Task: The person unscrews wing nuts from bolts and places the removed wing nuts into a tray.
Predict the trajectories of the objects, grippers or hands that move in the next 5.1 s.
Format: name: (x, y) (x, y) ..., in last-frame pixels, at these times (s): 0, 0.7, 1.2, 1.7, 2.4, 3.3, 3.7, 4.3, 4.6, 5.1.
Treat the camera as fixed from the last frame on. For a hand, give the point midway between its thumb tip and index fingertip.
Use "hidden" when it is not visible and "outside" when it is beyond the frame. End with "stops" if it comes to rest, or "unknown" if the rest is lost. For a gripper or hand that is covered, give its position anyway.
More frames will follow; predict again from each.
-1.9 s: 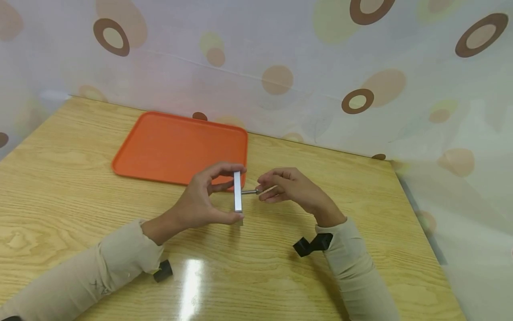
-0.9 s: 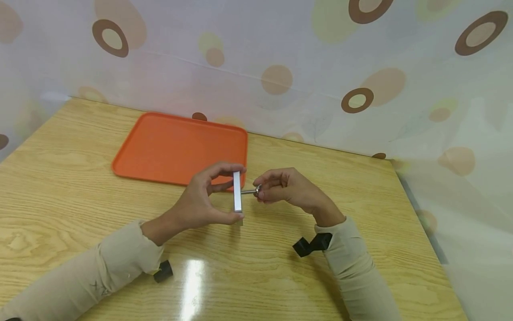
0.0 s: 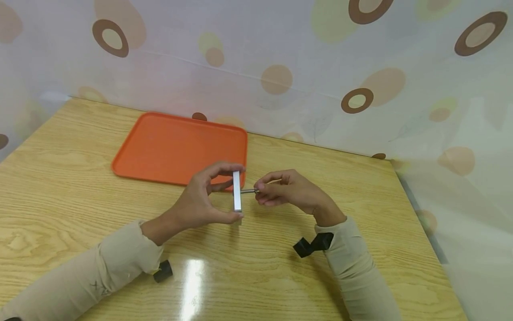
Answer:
metal wing nut: (258, 190) (258, 191) (258, 190) (259, 190) (260, 192) (259, 191) (259, 191) (263, 186) (267, 179) (260, 153)
right hand: (263, 188) (264, 190) (263, 186) (263, 192) (262, 188) (262, 190) (262, 189) (264, 185) (267, 179) (261, 157)

